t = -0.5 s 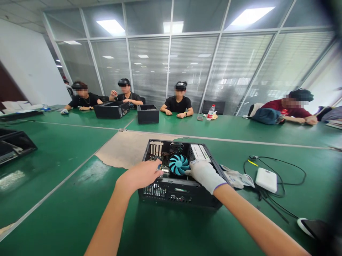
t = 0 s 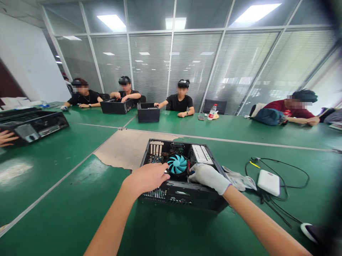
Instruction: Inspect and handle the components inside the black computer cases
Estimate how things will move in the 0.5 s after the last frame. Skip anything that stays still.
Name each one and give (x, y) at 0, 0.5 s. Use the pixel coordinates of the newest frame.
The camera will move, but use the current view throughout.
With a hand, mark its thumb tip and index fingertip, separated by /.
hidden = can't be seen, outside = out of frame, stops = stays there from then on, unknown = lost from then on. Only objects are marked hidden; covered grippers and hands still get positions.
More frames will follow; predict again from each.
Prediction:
left hand: (167, 175)/(166, 177) (166, 160)/(168, 161)

